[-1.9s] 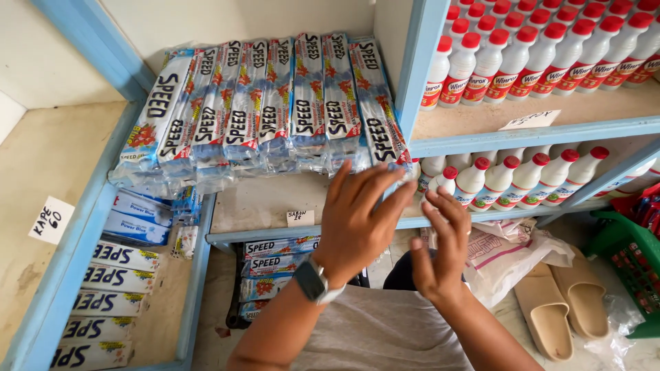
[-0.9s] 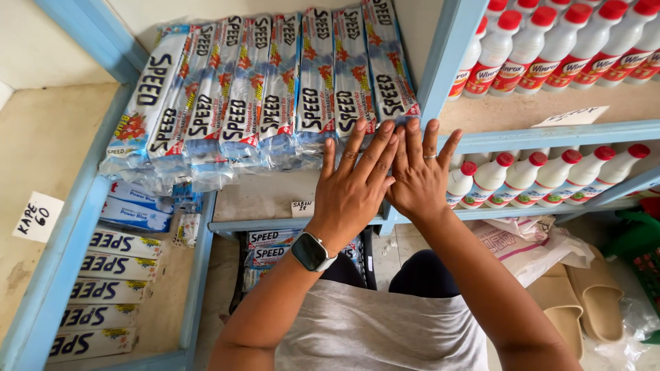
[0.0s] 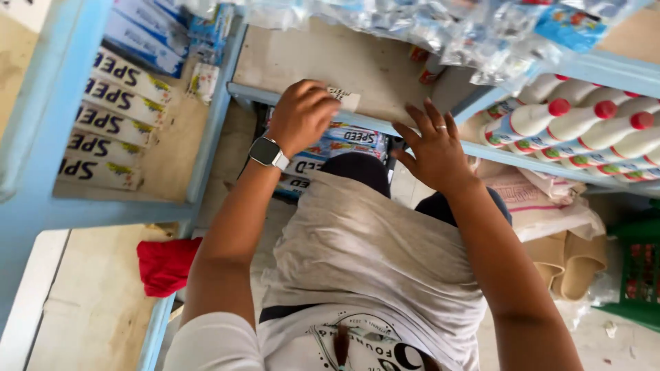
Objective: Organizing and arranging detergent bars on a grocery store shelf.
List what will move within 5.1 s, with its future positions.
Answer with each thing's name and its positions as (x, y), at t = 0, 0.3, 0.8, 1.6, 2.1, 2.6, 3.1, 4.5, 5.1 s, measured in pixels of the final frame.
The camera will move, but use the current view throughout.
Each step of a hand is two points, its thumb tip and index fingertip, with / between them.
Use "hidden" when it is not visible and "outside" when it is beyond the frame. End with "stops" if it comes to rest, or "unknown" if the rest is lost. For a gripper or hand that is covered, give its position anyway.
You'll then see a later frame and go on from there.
Speed detergent bar with red corners: (338, 150) (338, 150) (338, 150) (325, 167) (320, 178) (346, 164) outside hidden outside
left hand: (331, 111)/(337, 104) (286, 134)/(281, 125) (272, 140)/(265, 141) (309, 193)/(301, 163) (295, 211)/(285, 192) (304, 216)/(281, 193) (441, 294)/(439, 231) outside outside
right hand: (396, 151)/(399, 121) (405, 169)/(409, 144) (413, 169)/(416, 144) (415, 169)/(417, 142) (421, 162)/(424, 136) (374, 199)/(364, 158) (548, 84)/(475, 64) (630, 60)/outside (492, 15)/outside

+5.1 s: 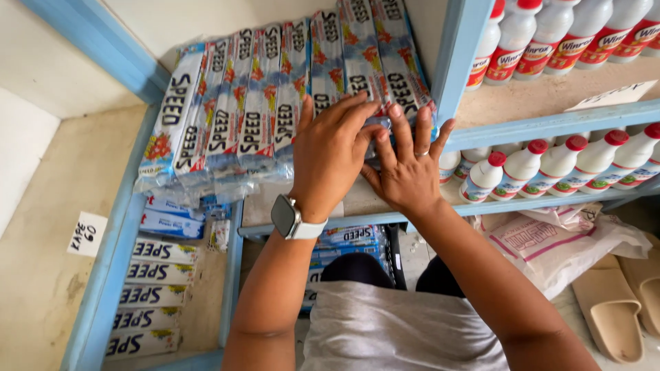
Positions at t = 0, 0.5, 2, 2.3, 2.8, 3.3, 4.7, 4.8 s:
Speed detergent bar with red corners: (365, 57) (362, 67) hidden hidden hidden (369, 76) stops
Speed Blue detergent bar with flower print: hidden hidden (321, 287) (319, 290) (301, 265) (341, 315) (334, 184) (333, 166)
left hand: (372, 125)/(372, 102) (377, 162)/(377, 132) (335, 291)/(338, 274) (332, 296)/(333, 279) (305, 284)/(285, 269) (340, 339)/(308, 300) (322, 271)/(312, 272) (323, 242)/(311, 242)
right hand: (355, 163)/(379, 128) (382, 167)/(389, 133) (401, 274)/(392, 245) (399, 273)/(390, 246) (387, 270)/(379, 245) (339, 356)/(307, 303) (401, 246)/(335, 222) (398, 239)/(340, 213)

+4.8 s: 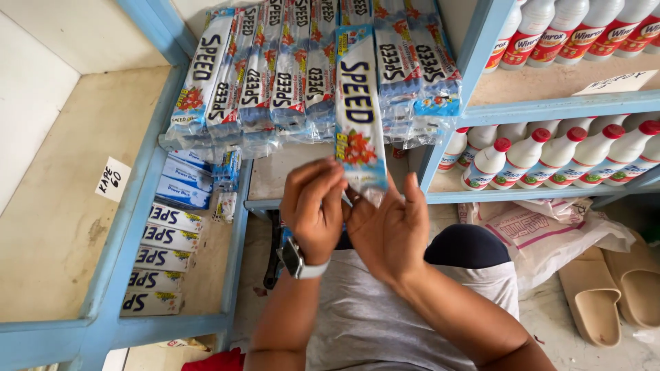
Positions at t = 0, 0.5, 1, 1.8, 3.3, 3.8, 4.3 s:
Speed Blue detergent bar with flower print: (359, 106) (356, 62) (348, 30) (344, 43) hidden hidden (350, 29)
Speed Blue detergent bar with flower print: hidden hidden hidden hidden (306, 267) (288, 244) (303, 216)
left hand: (346, 173)/(337, 168) (372, 168)/(372, 143) (377, 135)/(362, 97) (369, 132)/(365, 104) (304, 276)/(304, 268) (269, 273)/(264, 265) (310, 276)/(295, 268)
right hand: (413, 172)/(361, 151) (371, 178)/(388, 124) (356, 147)/(372, 92) (362, 147)/(377, 101) (314, 265)/(315, 257) (316, 266)/(320, 260) (309, 247)/(325, 194)

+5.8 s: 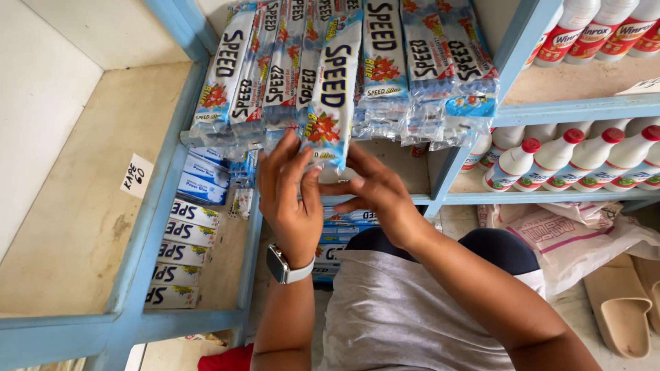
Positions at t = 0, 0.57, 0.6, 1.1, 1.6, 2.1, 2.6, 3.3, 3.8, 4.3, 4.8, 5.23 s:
Speed Blue detergent bar with flower print: (332, 88) (347, 36) (347, 34) (346, 33) (349, 38) stops
Speed Blue detergent bar with flower print: (332, 253) (332, 253) (332, 253) (332, 253) (332, 253) (332, 253) (332, 253) (335, 270) (338, 276) (339, 279) (324, 280) (316, 247)
left hand: (314, 166)/(309, 150) (323, 120)/(319, 94) (324, 118)/(320, 93) (334, 104)/(329, 83) (376, 118)/(356, 75) (402, 124)/(376, 81) (356, 216)/(351, 191) (325, 288)/(313, 265) (333, 291)/(316, 272) (338, 292)/(334, 267) (322, 293)/(318, 288) (312, 286)/(312, 283)
right hand: (359, 177)/(338, 145) (336, 175)/(348, 117) (336, 172)/(349, 113) (344, 155)/(352, 111) (382, 151)/(419, 96) (397, 144)/(432, 93) (353, 225)/(359, 186) (350, 286)/(351, 269) (350, 283)/(338, 270) (344, 281)/(333, 266) (338, 263)/(334, 252) (324, 242)/(324, 218)

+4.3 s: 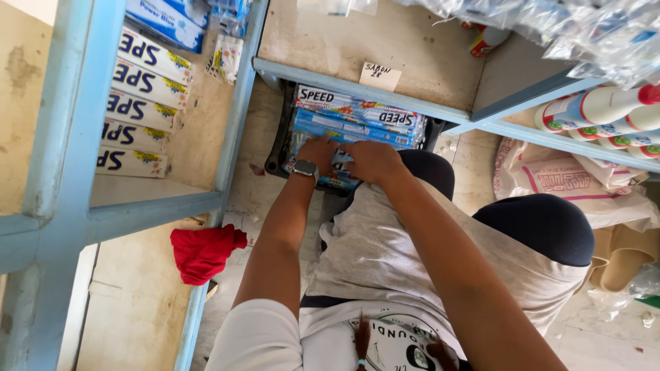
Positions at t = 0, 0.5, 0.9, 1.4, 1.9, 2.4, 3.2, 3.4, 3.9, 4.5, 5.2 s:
Speed Blue detergent bar with flower print: (338, 160) (328, 162) (344, 132) outside outside hidden hidden hidden hidden outside hidden
left hand: (331, 172)/(332, 143) (319, 174)/(314, 167) (319, 173)/(317, 167) (420, 232)/(386, 199) (394, 175)/(350, 115) outside outside outside outside outside (321, 141)/(309, 114)
right hand: (349, 168)/(339, 147) (350, 147)/(346, 131) (357, 126)/(363, 88) outside outside outside outside outside outside (449, 17)/outside (366, 132)/(370, 108)

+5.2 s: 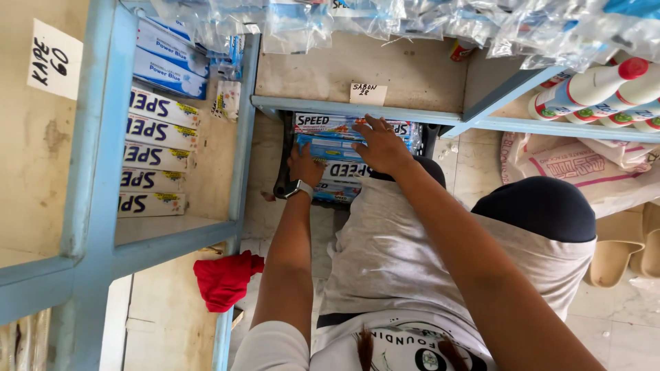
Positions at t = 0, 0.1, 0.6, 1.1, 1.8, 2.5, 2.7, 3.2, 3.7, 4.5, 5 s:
Speed detergent bar with red corners: (340, 147) (340, 147) (340, 147) (353, 139) (360, 137) (344, 240) hidden hidden hidden outside outside
left hand: (321, 164)/(306, 141) (323, 166)/(301, 140) (318, 165)/(312, 150) (342, 166)/(341, 139) (336, 150)/(334, 143) (296, 204)/(304, 208) (309, 193)/(318, 187) (354, 296)/(316, 284) (253, 298)/(201, 265) (264, 183)/(187, 157) outside
right hand: (354, 147)/(356, 126) (355, 147)/(356, 126) (357, 145)/(357, 128) (360, 138)/(362, 123) (373, 124)/(372, 116) (324, 191)/(313, 173) (327, 180)/(321, 166) (349, 60)/(335, 49) outside outside outside

